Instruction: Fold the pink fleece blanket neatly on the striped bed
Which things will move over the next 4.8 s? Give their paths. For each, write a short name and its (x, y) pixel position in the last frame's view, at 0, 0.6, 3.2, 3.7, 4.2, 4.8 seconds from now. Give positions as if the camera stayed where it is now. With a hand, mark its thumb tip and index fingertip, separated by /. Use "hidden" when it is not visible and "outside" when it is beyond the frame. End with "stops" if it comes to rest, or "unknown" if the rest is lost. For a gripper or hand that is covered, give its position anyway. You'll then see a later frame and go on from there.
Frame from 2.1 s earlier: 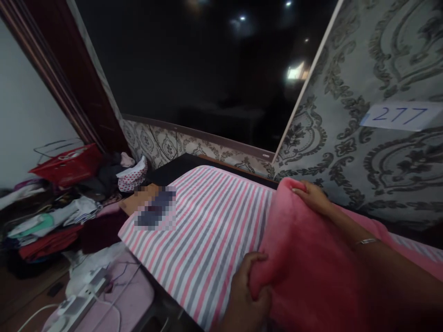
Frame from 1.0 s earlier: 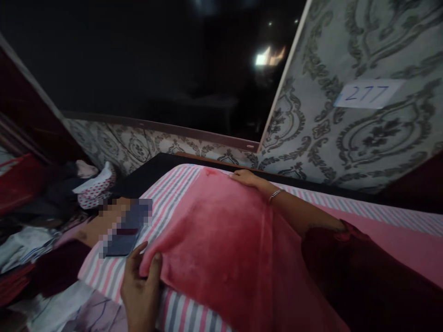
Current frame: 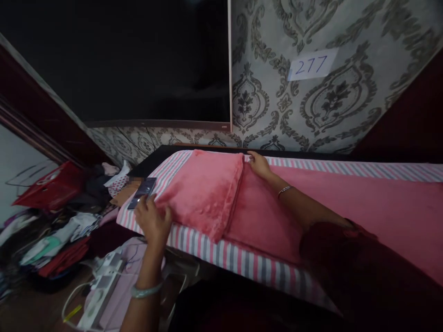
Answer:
pink fleece blanket: (263, 212) (266, 212) (267, 194) (260, 191) (255, 189) (245, 196)
left hand: (171, 202)/(163, 195) (225, 167)/(225, 158) unknown
right hand: (250, 161)/(245, 153) (246, 161)/(240, 159) outside outside outside/(423, 189) (360, 261)/(330, 224)

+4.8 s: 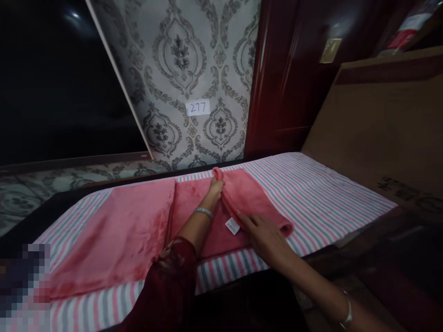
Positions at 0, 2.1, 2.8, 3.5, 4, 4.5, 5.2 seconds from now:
pink fleece blanket: (176, 221) (192, 215) (188, 217) (181, 213) (187, 218) (190, 221) (192, 223)
left hand: (228, 179)/(225, 176) (196, 216)/(184, 202) (195, 246)/(184, 215) (193, 233)/(185, 208) (193, 188)/(186, 184) (193, 174)/(191, 178) (189, 180)/(186, 181)
right hand: (253, 231)/(235, 215) (265, 235)/(263, 217) (265, 240)/(256, 216) (265, 242)/(254, 220) (264, 243)/(252, 220) (254, 202)/(250, 190) (218, 187)/(222, 178)

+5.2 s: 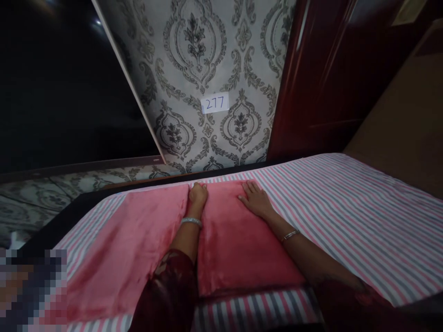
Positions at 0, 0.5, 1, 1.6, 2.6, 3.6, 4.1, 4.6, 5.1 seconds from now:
left hand: (204, 185)/(201, 186) (210, 212)/(200, 193) (213, 234)/(193, 210) unknown
right hand: (238, 195)/(242, 184) (237, 199)/(239, 186) (236, 213)/(237, 198) (238, 218)/(239, 200) (241, 186)/(242, 178) (235, 189)/(239, 181) (236, 190)/(240, 182) (242, 203)/(243, 190) (268, 215)/(268, 199)

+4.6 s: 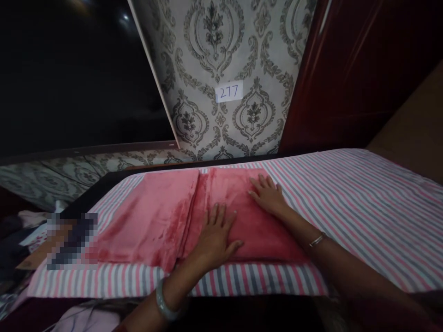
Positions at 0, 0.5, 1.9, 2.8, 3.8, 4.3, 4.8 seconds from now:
pink fleece blanket: (211, 207) (209, 207) (204, 218) (239, 202) (245, 213) (251, 208) (242, 208)
left hand: (241, 239)/(235, 211) (238, 248)/(234, 223) (122, 194)/(119, 195) (265, 237)/(273, 224) (257, 162)/(253, 160) (263, 164)/(255, 166) unknown
right hand: (248, 188)/(250, 177) (272, 200)/(274, 187) (278, 216)/(281, 208) (283, 221)/(281, 200) (298, 231)/(280, 217) (293, 234)/(276, 223) (285, 233)/(278, 219)

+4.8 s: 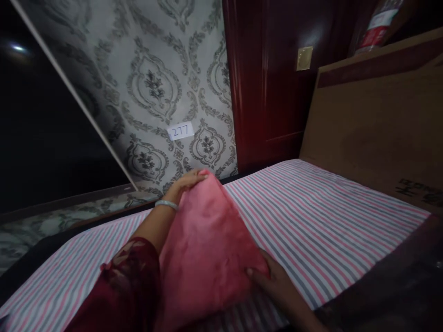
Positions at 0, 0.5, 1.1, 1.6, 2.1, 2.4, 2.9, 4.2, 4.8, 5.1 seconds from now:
pink fleece blanket: (206, 249) (192, 278) (188, 229) (200, 263) (211, 252) (210, 258) (209, 258) (205, 256) (201, 253) (210, 250)
right hand: (247, 268)/(243, 250) (295, 218)/(288, 200) (263, 241)/(248, 229) (259, 280)/(245, 251) (213, 181)/(215, 175) (235, 190)/(233, 189) (241, 190)/(233, 188) (231, 193)/(222, 191) (205, 182)/(203, 180) (192, 196)/(192, 193)

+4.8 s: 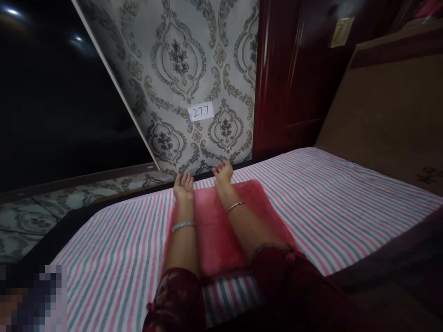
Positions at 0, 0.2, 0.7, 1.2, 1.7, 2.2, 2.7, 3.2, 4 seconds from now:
left hand: (179, 179)/(177, 174) (182, 185)/(185, 180) (182, 186)/(185, 183) (185, 186)/(188, 182) (227, 174)/(226, 170) (187, 185)/(193, 181) (177, 189)/(181, 184) (220, 273)/(220, 242) (173, 251)/(169, 244)
right hand: (226, 163)/(223, 161) (212, 175)/(211, 173) (257, 171)/(252, 168) (262, 172)/(255, 169) (260, 173)/(251, 168) (260, 173)/(250, 169) (259, 172)/(248, 169) (270, 256)/(257, 227) (293, 233)/(289, 215)

